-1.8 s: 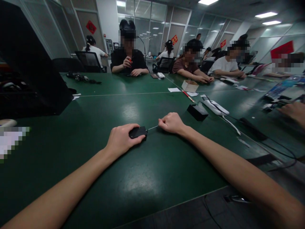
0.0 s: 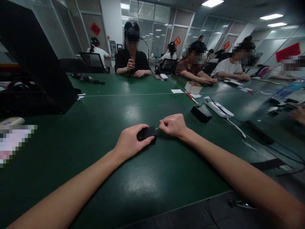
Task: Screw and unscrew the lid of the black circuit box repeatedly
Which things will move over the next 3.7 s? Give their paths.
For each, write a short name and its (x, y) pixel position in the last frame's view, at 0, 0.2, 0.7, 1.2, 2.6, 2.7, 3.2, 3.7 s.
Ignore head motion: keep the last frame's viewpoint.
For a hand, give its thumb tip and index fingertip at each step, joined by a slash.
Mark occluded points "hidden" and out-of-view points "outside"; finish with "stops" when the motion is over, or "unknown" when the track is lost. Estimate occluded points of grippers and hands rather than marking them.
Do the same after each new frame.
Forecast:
orange and black screwdriver: (160, 127) (157, 127) (157, 128) (167, 117) (168, 123) (168, 122) (163, 127) (165, 126)
flat black box lid: (147, 132) (146, 132) (139, 128) (148, 134) stops
left hand: (153, 138)/(149, 128) (151, 136)/(149, 127) (146, 131)/(144, 126) (145, 130)/(145, 127) (150, 139)/(150, 129) stops
right hand: (160, 121)/(165, 128) (154, 124)/(160, 133) (158, 122)/(169, 132) (167, 110)/(170, 126) (167, 117)/(174, 124) (167, 117)/(175, 125) (161, 121)/(172, 128) (162, 121)/(171, 129)

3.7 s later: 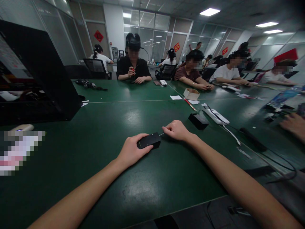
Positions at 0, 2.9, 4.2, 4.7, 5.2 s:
orange and black screwdriver: (163, 134) (149, 151) stops
black circuit box: (151, 144) (215, 141) stops
flat black box lid: (149, 140) (130, 126) (146, 134) (152, 143) (214, 135)
left hand: (152, 147)/(151, 137) (128, 121)/(135, 126) (139, 142)/(147, 130) (146, 145)/(149, 136) (149, 145)/(152, 143)

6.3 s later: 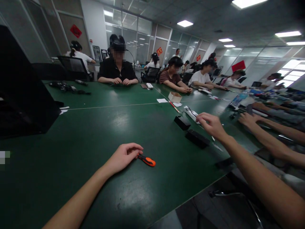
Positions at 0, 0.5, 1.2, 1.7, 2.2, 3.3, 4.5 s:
black circuit box: (182, 123) (182, 123) (141, 130) (135, 139) stops
smartphone with lit screen: (4, 157) (4, 157) (4, 157) (4, 157) outside outside outside
left hand: (140, 152)/(144, 151) (140, 152)/(144, 151) (140, 154)/(144, 152) outside/(4, 130) outside outside outside
right hand: (197, 120)/(196, 125) (188, 125)/(191, 132) (143, 137)/(141, 127) (138, 145)/(132, 136) stops

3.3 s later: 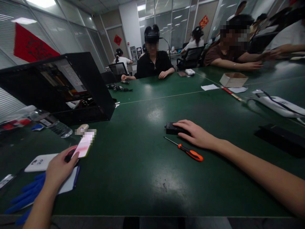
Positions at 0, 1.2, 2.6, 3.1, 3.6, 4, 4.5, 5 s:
orange and black screwdriver: (183, 149) (183, 149) (183, 149) (183, 149) (182, 151) (193, 111) (188, 118) (186, 119)
black circuit box: (174, 128) (174, 128) (174, 128) (174, 130) (175, 131) (180, 135) stops
left hand: (80, 151)/(77, 148) (90, 145)/(78, 139) (88, 145)/(76, 138) (106, 134)/(97, 123) (178, 129)/(175, 122) (183, 139)/(181, 128) stops
right hand: (179, 135)/(172, 125) (180, 135)/(173, 125) (179, 134)/(172, 125) (179, 134)/(174, 122) (191, 158)/(185, 151) (191, 107)/(194, 106) (183, 117)/(188, 115) (182, 117)/(186, 115)

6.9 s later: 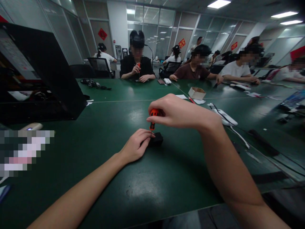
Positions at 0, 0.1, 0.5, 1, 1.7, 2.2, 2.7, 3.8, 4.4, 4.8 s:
orange and black screwdriver: (152, 125) (153, 125) (152, 127) (157, 129) (163, 118) (162, 120) (163, 121) (166, 119) (163, 119) (157, 123)
left hand: (150, 139)/(156, 140) (150, 138)/(155, 141) (151, 139)/(154, 144) (152, 140)/(154, 142) (154, 143)/(153, 132) stops
right hand: (148, 121)/(154, 119) (148, 121)/(153, 120) (146, 125)/(153, 124) (148, 128)/(153, 122) (162, 117)/(164, 117) (162, 119)/(163, 119) (163, 119)/(163, 120) (168, 115)/(168, 115) (167, 118)/(158, 118) (152, 116)/(149, 118)

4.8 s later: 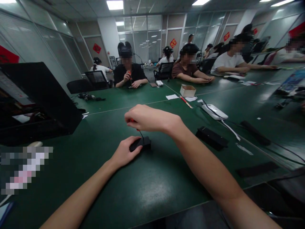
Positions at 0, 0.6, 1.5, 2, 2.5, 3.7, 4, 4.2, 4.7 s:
orange and black screwdriver: (139, 129) (141, 126) (151, 127) (150, 127) (156, 129) (147, 137) (149, 134) (146, 135) (146, 135)
black circuit box: (141, 144) (141, 144) (138, 146) (138, 145) (139, 145) (136, 146) stops
left hand: (141, 145)/(142, 138) (141, 146)/(142, 139) (143, 147)/(142, 140) (143, 146)/(142, 140) (144, 147)/(141, 141) (138, 148)/(137, 140) stops
right hand: (132, 124)/(131, 126) (140, 124)/(134, 121) (155, 123)/(150, 127) (150, 125)/(151, 125) (152, 121)/(160, 125) (145, 131)/(153, 137) (148, 130)/(155, 135) (145, 132)/(153, 135) (145, 130)/(152, 137)

